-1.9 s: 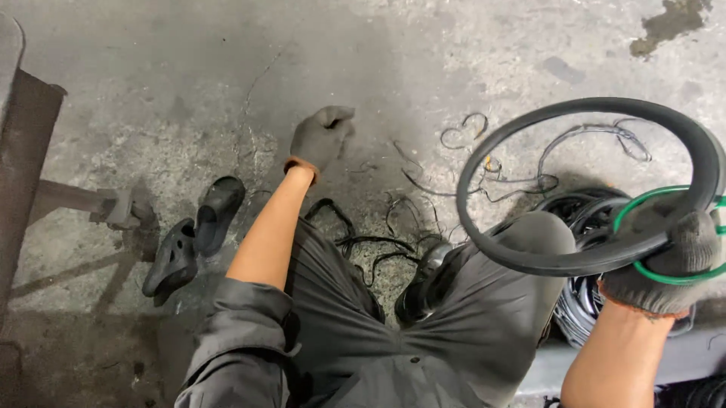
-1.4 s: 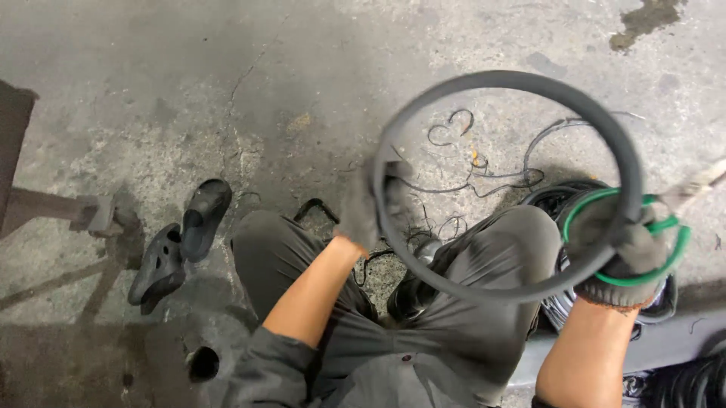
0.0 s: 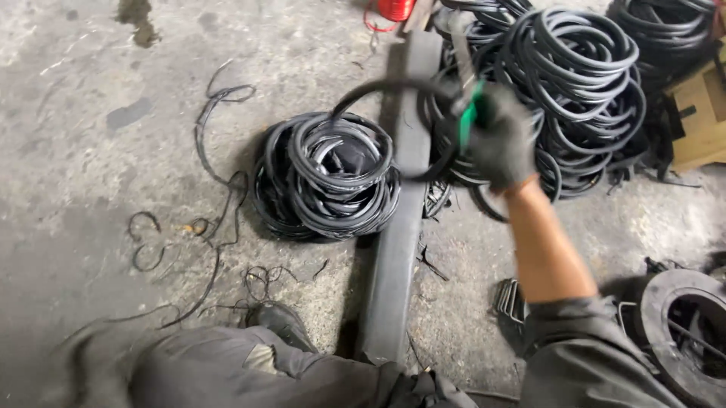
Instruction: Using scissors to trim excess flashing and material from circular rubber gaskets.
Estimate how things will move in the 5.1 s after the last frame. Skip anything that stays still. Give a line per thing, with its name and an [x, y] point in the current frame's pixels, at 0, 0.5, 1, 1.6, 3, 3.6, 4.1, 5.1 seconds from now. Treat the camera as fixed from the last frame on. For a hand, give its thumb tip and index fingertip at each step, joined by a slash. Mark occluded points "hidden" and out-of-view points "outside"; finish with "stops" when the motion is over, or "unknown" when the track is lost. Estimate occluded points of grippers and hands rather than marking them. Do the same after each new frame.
green-handled scissors: [468, 88] [471, 60] [337, 176] [427, 36] [156, 346] [201, 244] [355, 82] [81, 293]
black rubber ring gasket: [397, 128] [463, 109] hidden hidden hidden hidden hidden hidden
black rubber ring gasket: [340, 151] [340, 151] [356, 151] [358, 59] outside outside outside outside
right hand: [456, 122]/[465, 111] [476, 74]/[488, 75] [341, 189]/[355, 174] [408, 77]/[424, 63] [138, 394]/[153, 360] [196, 249]/[198, 251] [354, 98]/[367, 104] [90, 348]/[80, 316]

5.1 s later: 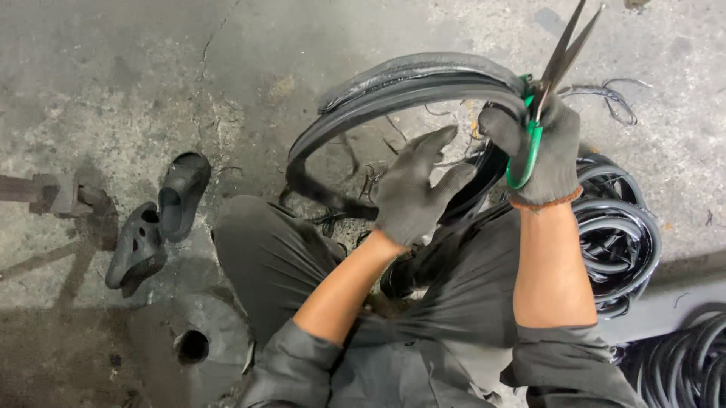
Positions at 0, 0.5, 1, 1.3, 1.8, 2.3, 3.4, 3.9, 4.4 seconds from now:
green-handled scissors: [542, 96] [581, 102] [721, 186] [711, 183] [677, 159] [596, 167] [698, 271] [667, 204] [536, 247]
black rubber ring gasket: [406, 142] [436, 108] [614, 98] [612, 93] [514, 115] [456, 152] [581, 165] [543, 148] [385, 175]
black rubber flashing scrap: hidden [391, 152] [84, 214] hidden hidden hidden hidden hidden hidden
black rubber flashing scrap: hidden hidden hidden hidden hidden [447, 201] [121, 119] hidden hidden
left hand: [475, 176]/[459, 141] [369, 136]/[381, 136] [74, 177]/[99, 187] [312, 166]/[300, 139] [519, 226]/[510, 198] [456, 195]/[458, 197] [131, 131]/[156, 135] [414, 186]/[413, 171] [357, 132]/[387, 129]
right hand: [481, 122]/[497, 99] [524, 100]/[532, 92] outside [725, 124]/[712, 144] [623, 146]/[612, 154] [532, 162]/[544, 148] [669, 196]/[647, 190] [608, 200]/[615, 207] [517, 233]/[516, 221]

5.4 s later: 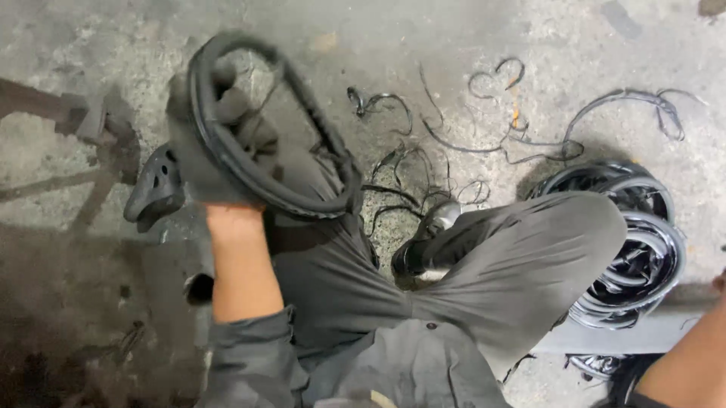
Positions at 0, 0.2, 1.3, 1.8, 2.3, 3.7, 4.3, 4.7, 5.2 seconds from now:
green-handled scissors: [673, 190] [690, 182] [695, 254] [693, 222] [691, 186] [589, 301] [616, 216] [636, 150] [592, 96]
black rubber ring gasket: [273, 125] [298, 119] [380, 154] [281, 156] [290, 153] [360, 141] [254, 78] [320, 61] [472, 152]
long black rubber flashing strip: hidden hidden hidden hidden hidden [454, 240] [506, 189] [556, 140] [370, 88]
left hand: [167, 88]/[218, 84] [212, 88]/[273, 93] [318, 88]/[366, 93] [198, 109]/[245, 116] [220, 118]/[269, 123] [308, 61]/[342, 71] [163, 14]/[184, 36] outside/[287, 33] [525, 68]/[501, 142]
right hand: [647, 177]/[654, 184] [636, 166]/[657, 175] [684, 246]/[673, 255] unknown

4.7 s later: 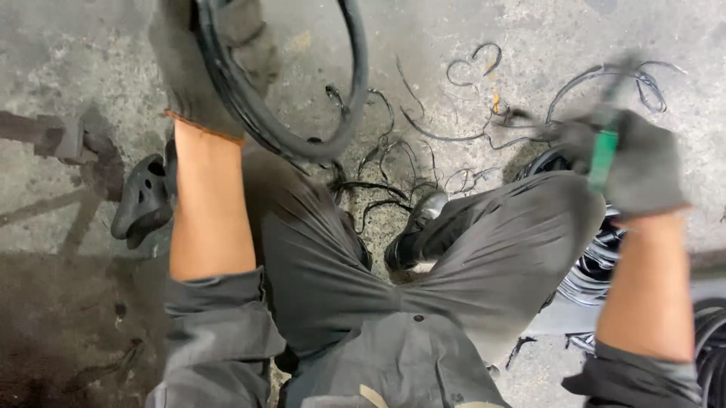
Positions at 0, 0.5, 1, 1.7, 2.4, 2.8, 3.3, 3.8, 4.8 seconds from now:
green-handled scissors: [608, 127] [559, 76] [681, 85] [461, 177] [434, 230] [499, 252] [557, 182] [492, 227] [465, 235]
black rubber ring gasket: [281, 57] [445, 140] [548, 89] [420, 186] [409, 187] [443, 201] [469, 173] [391, 163] [379, 175]
long black rubber flashing strip: [528, 122] [331, 82] stops
left hand: outside/[243, 29] [488, 52]/[473, 128] [373, 154]/[380, 137] [408, 173]/[399, 171] [423, 143]/[418, 151] [354, 78]/[346, 65] [396, 258]/[399, 277] [387, 162]/[401, 149] [346, 137]/[394, 127]
right hand: [575, 125]/[587, 131] [516, 84]/[538, 53] [680, 2]/[673, 9] [443, 194]/[435, 184] [404, 232]/[406, 215] [454, 261]/[451, 251] [538, 169]/[527, 152] [475, 220]/[458, 223] [439, 249]/[470, 247]

